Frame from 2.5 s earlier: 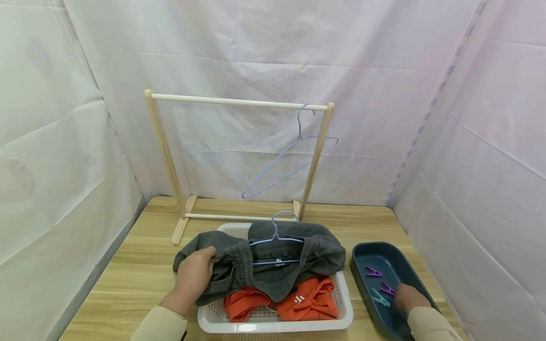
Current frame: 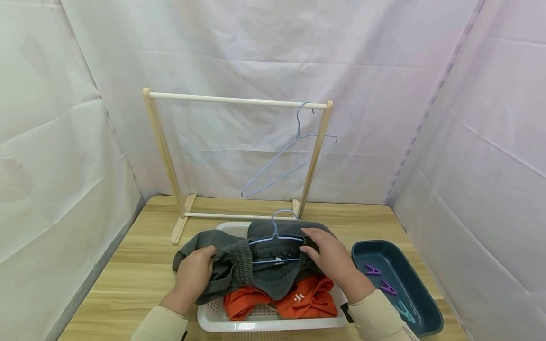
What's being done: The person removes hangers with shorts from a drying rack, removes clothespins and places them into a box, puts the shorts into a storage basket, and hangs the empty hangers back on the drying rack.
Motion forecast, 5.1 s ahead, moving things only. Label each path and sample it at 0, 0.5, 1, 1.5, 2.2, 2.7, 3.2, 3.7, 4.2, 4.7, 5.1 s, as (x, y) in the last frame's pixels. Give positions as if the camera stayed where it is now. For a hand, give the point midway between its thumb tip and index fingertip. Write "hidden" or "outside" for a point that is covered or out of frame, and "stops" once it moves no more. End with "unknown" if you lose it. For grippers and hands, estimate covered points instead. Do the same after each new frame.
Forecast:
dark gray shorts: (259, 260) (260, 260) (260, 261) (260, 261) (262, 262) (263, 260) (264, 260) (268, 259) (269, 256) (271, 252) (274, 250)
light blue wire hanger: (276, 244) (276, 244) (276, 245) (276, 245) (281, 245) (285, 243) (293, 236) (299, 231) (307, 227) (317, 218) (320, 208)
left hand: (212, 263) (212, 264) (212, 263) (217, 262) (245, 249) (243, 245) (234, 237) (221, 228) (214, 220) (207, 215) (215, 213)
right hand: (302, 241) (298, 244) (298, 246) (300, 246) (304, 248) (308, 246) (317, 241) (326, 237) (336, 233) (344, 227) (348, 216)

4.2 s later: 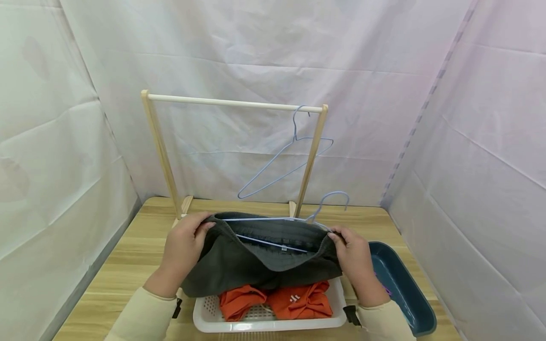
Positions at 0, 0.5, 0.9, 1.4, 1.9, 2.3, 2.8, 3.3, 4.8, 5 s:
light blue wire hanger: (303, 228) (313, 219) (316, 210) (314, 205) (308, 213) (305, 218) (301, 223) (298, 227) (289, 239) (288, 239)
left hand: (211, 222) (204, 217) (212, 214) (241, 234) (257, 252) (258, 269) (256, 283) (253, 278) (239, 241) (239, 242)
right hand: (331, 235) (339, 228) (343, 217) (342, 212) (335, 221) (333, 228) (329, 231) (327, 235) (317, 243) (317, 244)

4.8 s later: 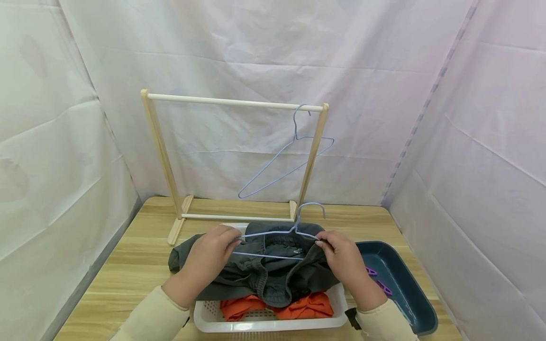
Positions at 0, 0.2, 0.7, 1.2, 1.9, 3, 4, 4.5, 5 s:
light blue wire hanger: (289, 239) (289, 239) (286, 239) (282, 238) (271, 233) (235, 221) (232, 210) (229, 208) (222, 205)
left hand: (239, 241) (239, 242) (235, 242) (228, 239) (216, 233) (177, 226) (176, 226) (174, 225) (164, 225)
right hand: (318, 243) (317, 244) (314, 244) (310, 243) (313, 241) (326, 242) (274, 261) (255, 271) (249, 276)

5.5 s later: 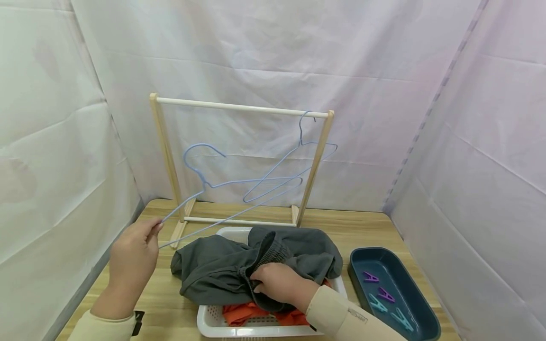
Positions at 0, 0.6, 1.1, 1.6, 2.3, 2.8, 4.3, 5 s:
light blue wire hanger: (212, 196) (201, 190) (191, 184) (187, 181) (184, 176) (190, 171) (227, 147) (230, 142)
left hand: (157, 224) (147, 221) (141, 219) (140, 218) (137, 212) (144, 206) (182, 168) (187, 161)
right hand: (251, 291) (266, 287) (300, 273) (335, 277) (342, 299) stops

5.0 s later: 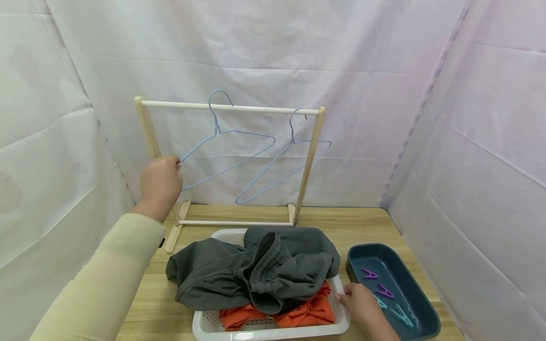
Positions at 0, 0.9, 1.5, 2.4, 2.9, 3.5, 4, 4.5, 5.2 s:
light blue wire hanger: (220, 143) (223, 146) (226, 154) (220, 152) (215, 152) (213, 150) (215, 150) stops
left hand: (176, 164) (180, 164) (183, 169) (180, 172) (175, 171) (172, 172) (171, 172) (169, 181) (165, 215)

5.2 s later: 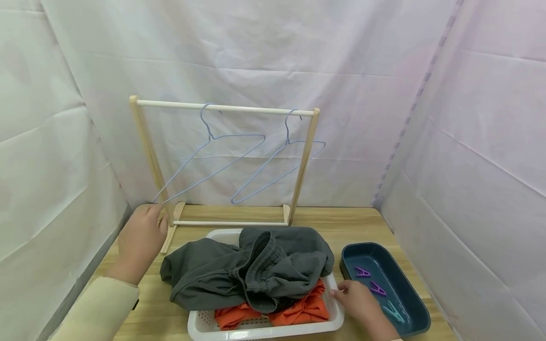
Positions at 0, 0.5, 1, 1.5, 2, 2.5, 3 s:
left hand: (160, 215) (184, 249) (197, 257) (199, 263) (199, 270) (199, 269) (204, 262)
right hand: (335, 295) (341, 262) (329, 245) (320, 239) stops

